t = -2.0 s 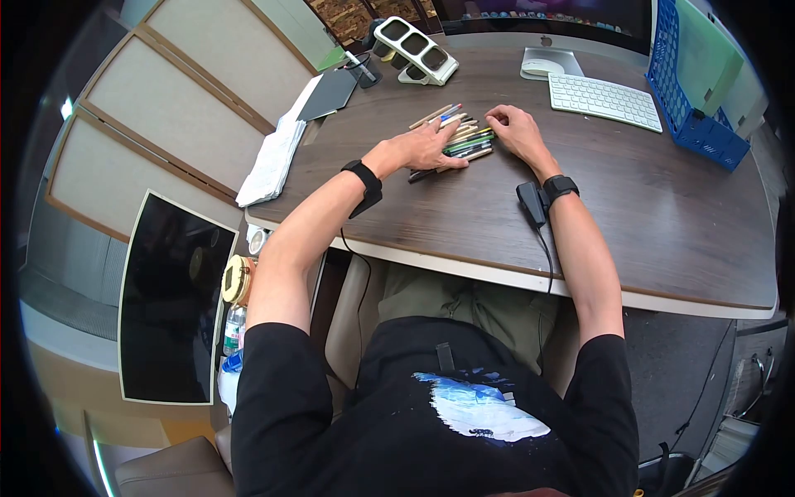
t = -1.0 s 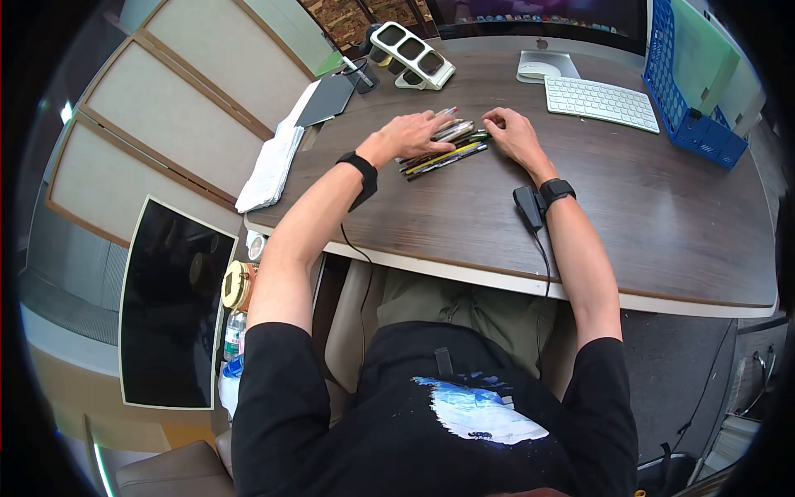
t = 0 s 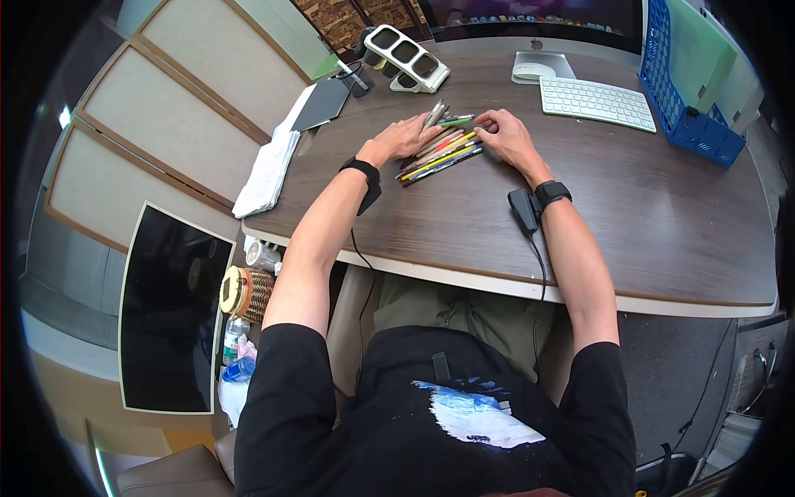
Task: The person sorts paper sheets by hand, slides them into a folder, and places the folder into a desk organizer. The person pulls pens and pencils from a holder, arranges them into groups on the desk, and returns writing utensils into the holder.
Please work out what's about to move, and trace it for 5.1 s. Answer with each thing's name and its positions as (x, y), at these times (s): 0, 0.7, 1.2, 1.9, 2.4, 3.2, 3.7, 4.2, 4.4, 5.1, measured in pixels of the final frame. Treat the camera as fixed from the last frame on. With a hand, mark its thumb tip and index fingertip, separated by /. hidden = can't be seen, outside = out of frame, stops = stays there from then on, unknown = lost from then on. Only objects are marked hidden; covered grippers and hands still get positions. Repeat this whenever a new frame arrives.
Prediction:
pile of pens and pencils: (439, 145) (446, 152) (451, 152) (452, 154) (453, 152) (452, 151) (453, 154) (460, 151) (455, 154) (463, 154)
left hand: (440, 129)/(432, 113) (454, 152)/(436, 119) (472, 176)/(444, 128) (461, 169)/(447, 126) (474, 176)/(452, 122) (463, 180)/(440, 124) (464, 180)/(439, 130) (467, 187)/(454, 136) (463, 202)/(454, 148) (469, 190)/(459, 136)

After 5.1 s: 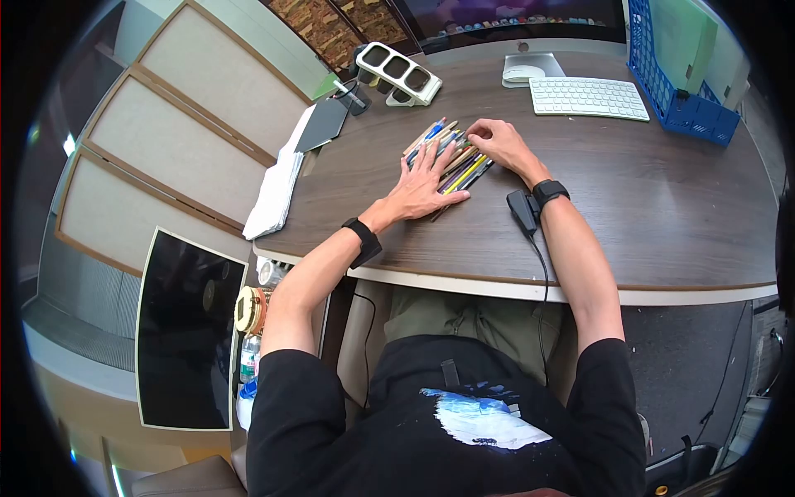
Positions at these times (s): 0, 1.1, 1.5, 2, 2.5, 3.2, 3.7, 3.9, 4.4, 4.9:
pile of pens and pencils: (458, 163) (447, 162) (436, 162) (438, 162) (438, 160) (439, 160) (436, 159) (436, 159) (446, 159) (451, 160)
left hand: (467, 198)/(453, 145) (447, 168)/(441, 141) (448, 158)/(431, 133) (441, 144)/(433, 128) (435, 142)/(434, 128) (441, 142)/(434, 118) (435, 136)/(418, 116) (430, 131)/(408, 119) (462, 173)/(441, 128) (460, 184)/(451, 135)

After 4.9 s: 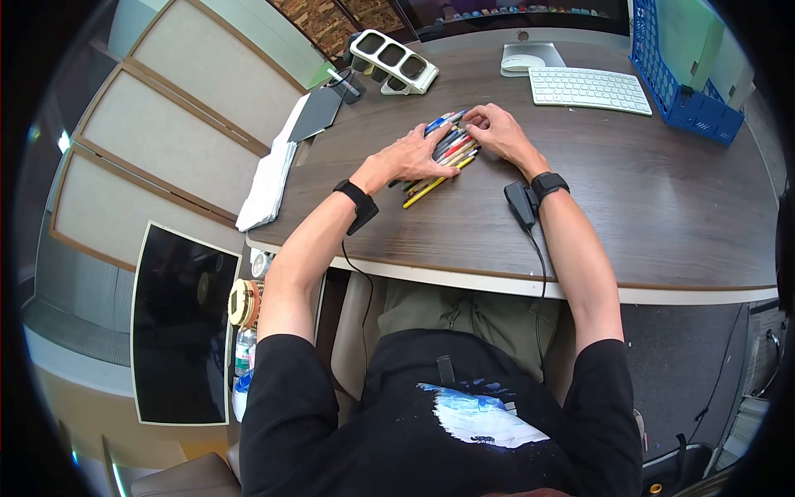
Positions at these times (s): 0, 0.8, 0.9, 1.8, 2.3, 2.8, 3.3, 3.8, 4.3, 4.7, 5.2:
left hand: (456, 175)/(447, 124) (451, 160)/(446, 125) (452, 159)/(448, 125) (446, 141)/(446, 117) (458, 161)/(436, 120) (434, 158)/(408, 126) (449, 157)/(428, 128) (421, 141)/(403, 124) (475, 176)/(440, 120) (466, 178)/(449, 120) (465, 180)/(441, 123)
right hand: (471, 128)/(469, 119) (470, 128)/(470, 120) (469, 128)/(469, 121) (472, 126)/(470, 120) (471, 125)/(470, 118) (463, 120)/(467, 116) (447, 141)/(455, 114) (449, 133)/(458, 112) (464, 112)/(466, 106) (468, 106)/(469, 105) (471, 104)/(470, 102)

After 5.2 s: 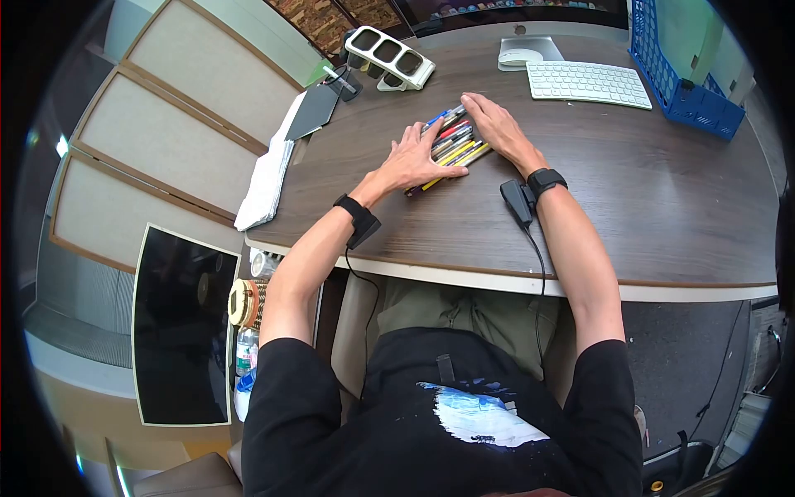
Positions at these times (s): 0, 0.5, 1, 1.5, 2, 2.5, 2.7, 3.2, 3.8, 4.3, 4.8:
blue pen with grey grip: (432, 122) hidden hidden hidden hidden (441, 121) (454, 122) (447, 125) stops
left hand: (463, 177)/(437, 119) (462, 178)/(438, 118) (459, 172)/(437, 112) (464, 178)/(443, 118) (457, 173)/(441, 118) (461, 181)/(445, 124) (461, 187)/(457, 125) (395, 111)/(406, 113) (387, 107)/(399, 111) stops
right hand: (467, 100)/(467, 97) (459, 110)/(462, 107) (461, 109)/(465, 103) (462, 108)/(466, 103) (462, 107)/(465, 103) (464, 103)/(466, 102) (468, 99)/(471, 98) (473, 97)/(472, 98) (462, 101)/(461, 105) (472, 92)/(470, 96) (447, 101)/(447, 95)

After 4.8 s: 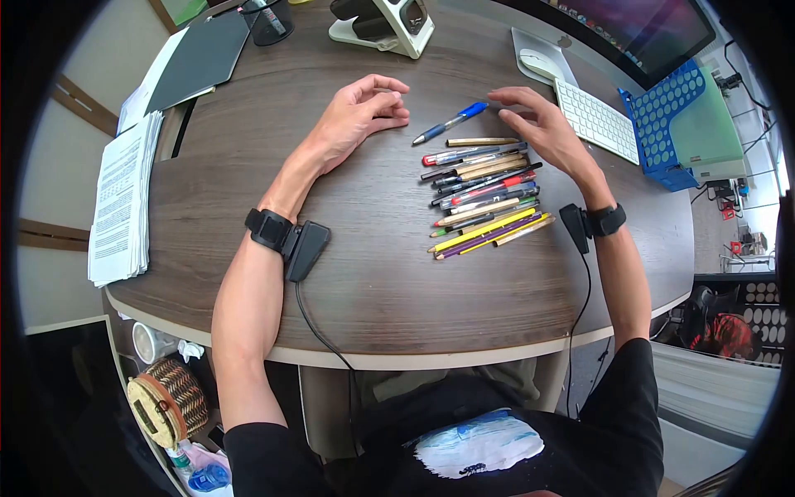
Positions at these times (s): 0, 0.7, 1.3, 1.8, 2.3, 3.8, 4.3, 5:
blue pen with grey grip: (450, 123) (463, 124) (536, 124) (543, 123) stops
pair of clear pens, one red-capped: (473, 154) (473, 154) (473, 154) (473, 154) (473, 154) (473, 146) (471, 145) (458, 140)
right hand: (504, 115)/(494, 99) (506, 131)/(503, 121) (568, 151)/(572, 150) (552, 160)/(550, 152) (537, 179)/(533, 167) (526, 150)/(517, 139) (524, 154)/(519, 146) (508, 143)/(506, 136)

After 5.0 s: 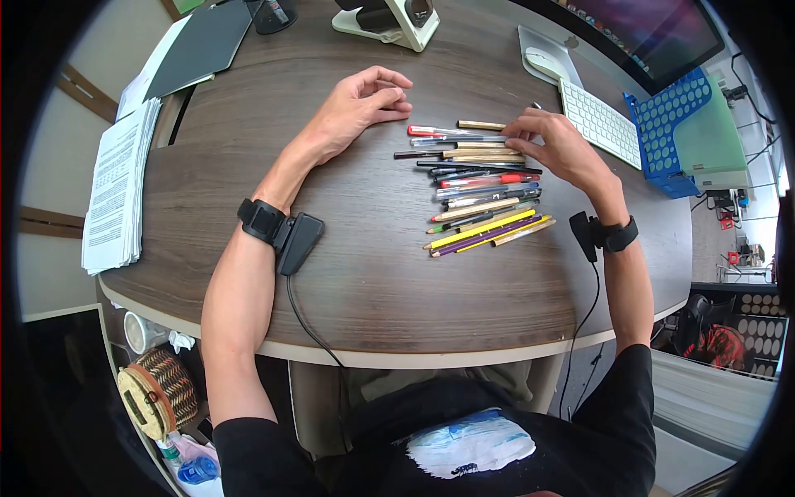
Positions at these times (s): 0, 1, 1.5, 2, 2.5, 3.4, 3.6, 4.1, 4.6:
pair of clear pens, one red-capped: (461, 137) (545, 136) (543, 131) (534, 121) stops
black pencil: (479, 166) (479, 166) (479, 166) (468, 169) (461, 171) (450, 168) stops
pair of black pens: hidden (473, 171) (473, 171) (473, 171) (473, 171) (462, 160) (458, 160) (455, 154) (533, 126)
right hand: (512, 142)/(510, 135) (573, 170)/(576, 161) (563, 157)/(564, 146) (532, 173)/(529, 159) (524, 166)/(523, 153) (517, 157)/(514, 152) (514, 157)/(511, 148) (516, 161)/(511, 147) (565, 160)/(567, 151)

